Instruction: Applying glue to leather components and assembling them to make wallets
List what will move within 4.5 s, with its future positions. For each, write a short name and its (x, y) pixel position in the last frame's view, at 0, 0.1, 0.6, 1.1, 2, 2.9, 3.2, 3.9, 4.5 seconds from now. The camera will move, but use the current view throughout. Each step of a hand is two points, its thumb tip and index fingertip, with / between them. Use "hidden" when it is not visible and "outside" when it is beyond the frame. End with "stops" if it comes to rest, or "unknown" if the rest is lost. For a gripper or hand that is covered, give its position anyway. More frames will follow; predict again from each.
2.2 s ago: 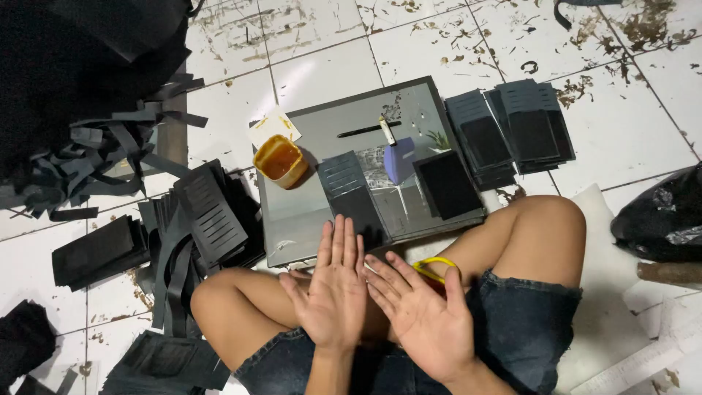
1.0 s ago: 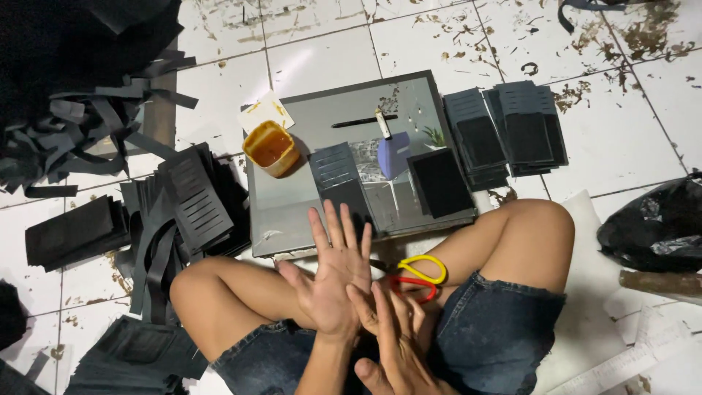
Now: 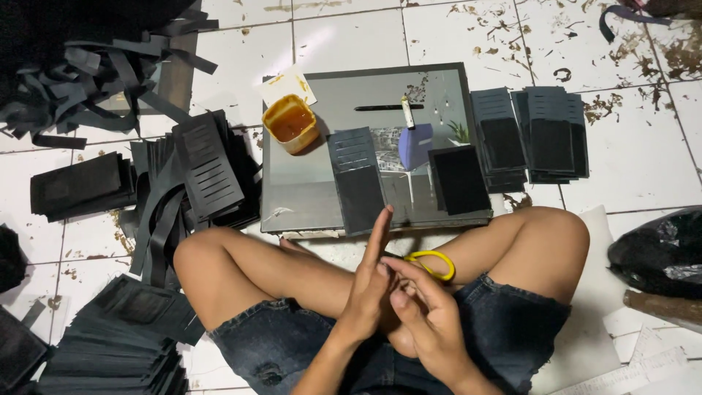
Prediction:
left hand: (384, 264)/(387, 214) (398, 277)/(391, 219) (400, 279)/(413, 242) (395, 278)/(410, 262) (390, 277)/(399, 252) (372, 284)/(376, 256) (374, 277)/(381, 260) (387, 278)/(391, 257) (395, 279)/(400, 254)
right hand: (394, 299)/(384, 264) (392, 288)/(383, 268) (402, 265)/(389, 272) (398, 284)/(396, 276) (397, 286)/(393, 265) (382, 257)/(369, 268) (403, 261)/(390, 255) (401, 278)/(387, 268) (405, 270)/(393, 274)

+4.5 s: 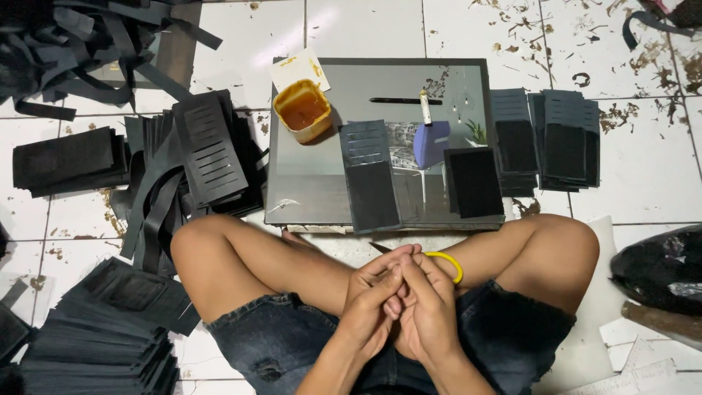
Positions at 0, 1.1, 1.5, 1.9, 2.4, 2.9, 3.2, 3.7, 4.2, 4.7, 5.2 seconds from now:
slotted leather wallet panel with black lining: (370, 176) (370, 176) (370, 176) (370, 176) (370, 176) (370, 176) (371, 175) (390, 219) (395, 248) (454, 275) (582, 152)
left hand: (395, 272)/(401, 246) (382, 273)/(383, 265) (392, 286)/(391, 283) (397, 289)/(395, 284) (392, 294)/(391, 292) (350, 230)/(354, 246) (360, 227)/(359, 244) (367, 276)/(378, 274) (373, 241)/(386, 235) (397, 252)/(411, 241) (360, 203)/(363, 194)
right hand: (406, 263)/(394, 267) (398, 282)/(395, 267) (397, 273)/(394, 286) (415, 265)/(407, 281) (397, 284)/(392, 297) (399, 236)/(405, 231) (382, 237)/(386, 203) (406, 248)/(401, 230) (414, 269)/(404, 257) (471, 288)/(470, 268) (608, 170)/(603, 154)

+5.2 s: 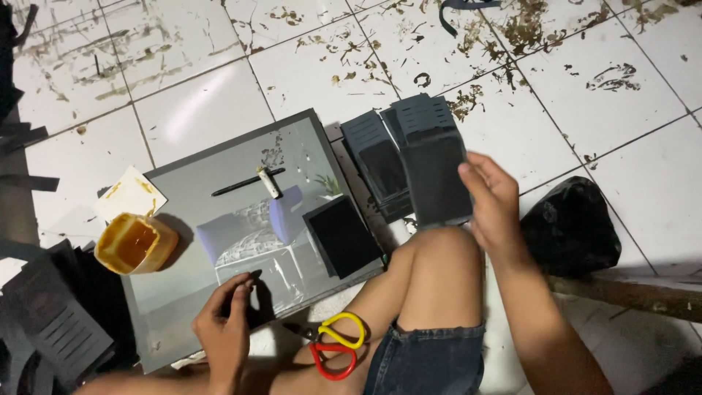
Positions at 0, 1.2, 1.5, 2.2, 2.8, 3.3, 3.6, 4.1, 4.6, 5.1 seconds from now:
slotted leather wallet panel with black lining: (432, 162) (424, 135) stops
slotted leather wallet panel with clear window: (55, 320) (55, 320) (55, 320) (3, 313) outside (263, 269) (243, 270) (229, 261) stops
small white glue brush: (269, 183) (269, 183) (269, 183) (269, 183) (269, 183) (269, 183) (269, 183) (269, 183) (275, 166) (145, 223)
left hand: (242, 291)/(246, 277) (185, 314)/(199, 322) (112, 346)/(99, 341) (45, 346)/(49, 338) outside (172, 314)/(164, 284) (245, 306)/(230, 272) (253, 289)/(241, 254) (252, 288)/(238, 254) (240, 295)/(218, 256)
right hand: (463, 172)/(456, 155) (302, 324)/(295, 313) (268, 348)/(261, 338) (243, 359)/(242, 351) (249, 355)/(240, 342) (305, 288)/(307, 264) (292, 289)/(283, 268) (294, 250)/(291, 236) (299, 177)/(296, 162) (192, 221)/(189, 211)

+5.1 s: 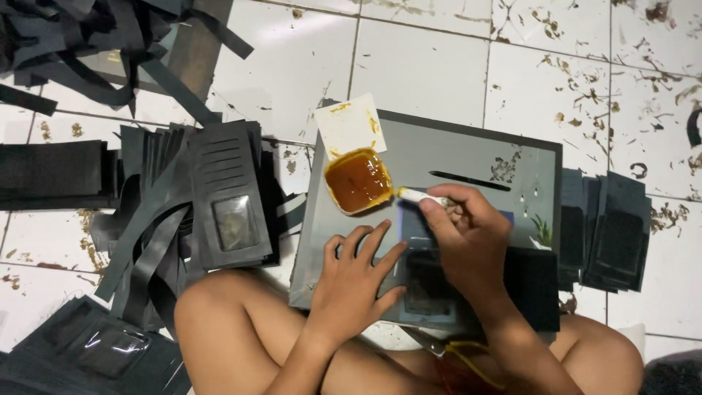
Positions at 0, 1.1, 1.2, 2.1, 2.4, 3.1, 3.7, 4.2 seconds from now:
small white glue brush: (419, 196) (378, 205) (385, 213) (464, 242) (447, 241) (408, 245) (407, 291) (433, 319)
left hand: (399, 289)/(402, 241) (399, 286)/(397, 245) (397, 287)/(397, 241) (399, 279)/(403, 237) (398, 278)/(403, 234) (398, 286)/(401, 229) (383, 270)/(395, 227) (384, 267)/(396, 229)
right hand: (427, 207)/(432, 195) (386, 206)/(383, 199) (396, 207)/(393, 202) (470, 243)/(472, 240) (451, 245)/(450, 240) (409, 251)/(409, 246) (411, 296)/(410, 287) (453, 320)/(451, 308)

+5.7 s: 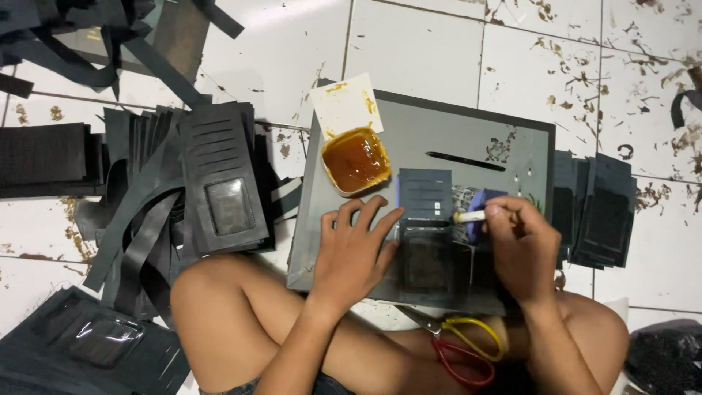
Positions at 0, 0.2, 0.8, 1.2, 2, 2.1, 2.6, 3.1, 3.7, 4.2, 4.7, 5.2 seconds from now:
small white glue brush: (472, 216) (466, 229) (455, 258) (450, 291) (376, 167) (366, 160) (392, 184) (463, 239) (451, 265) (456, 298) (442, 294) (444, 276)
left hand: (394, 244)/(403, 210) (397, 243)/(403, 211) (398, 242)/(402, 209) (397, 242)/(399, 207) (391, 254)/(396, 220) (391, 257)/(394, 224) (394, 252)/(401, 214) (393, 245)/(400, 210) stops
right hand: (490, 208)/(487, 206) (473, 228)/(476, 223) (457, 253)/(459, 249) (453, 300)/(452, 294) (377, 170)/(377, 161) (361, 158)/(363, 152) (395, 172)/(395, 174) (468, 235)/(478, 232) (447, 261)/(450, 255) (463, 296)/(464, 290) (438, 292)/(443, 288) (457, 274)/(466, 263)

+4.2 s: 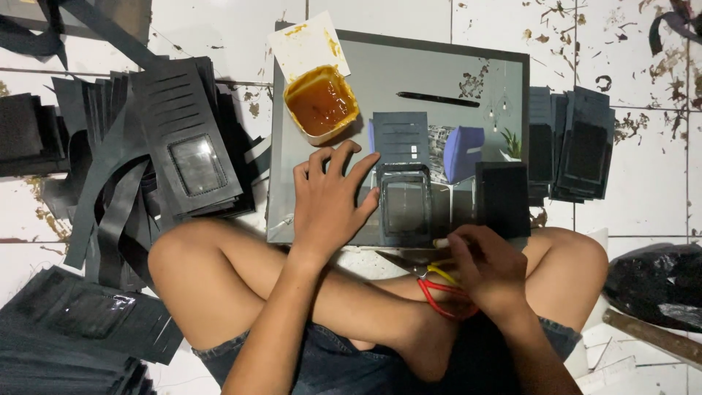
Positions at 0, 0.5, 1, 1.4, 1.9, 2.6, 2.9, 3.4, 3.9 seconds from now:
small white glue brush: (444, 242) (429, 238) (429, 218) (335, 96) (349, 108) (399, 185) (391, 196) (392, 244) (395, 241)
left hand: (375, 191)/(377, 157) (375, 191)/(376, 159) (375, 190)/(376, 158) (375, 195)/(372, 167) (364, 183)/(372, 162) (362, 174)/(379, 160) (361, 174)/(378, 159) (360, 177)/(379, 161) (374, 183)/(376, 153)
right hand: (451, 239)/(453, 234) (425, 237)/(430, 233) (442, 214)/(450, 202) (341, 96)/(336, 86) (350, 106)/(349, 100) (402, 187)/(401, 181) (399, 202)/(390, 197) (401, 249)/(394, 239) (402, 254)/(401, 246)

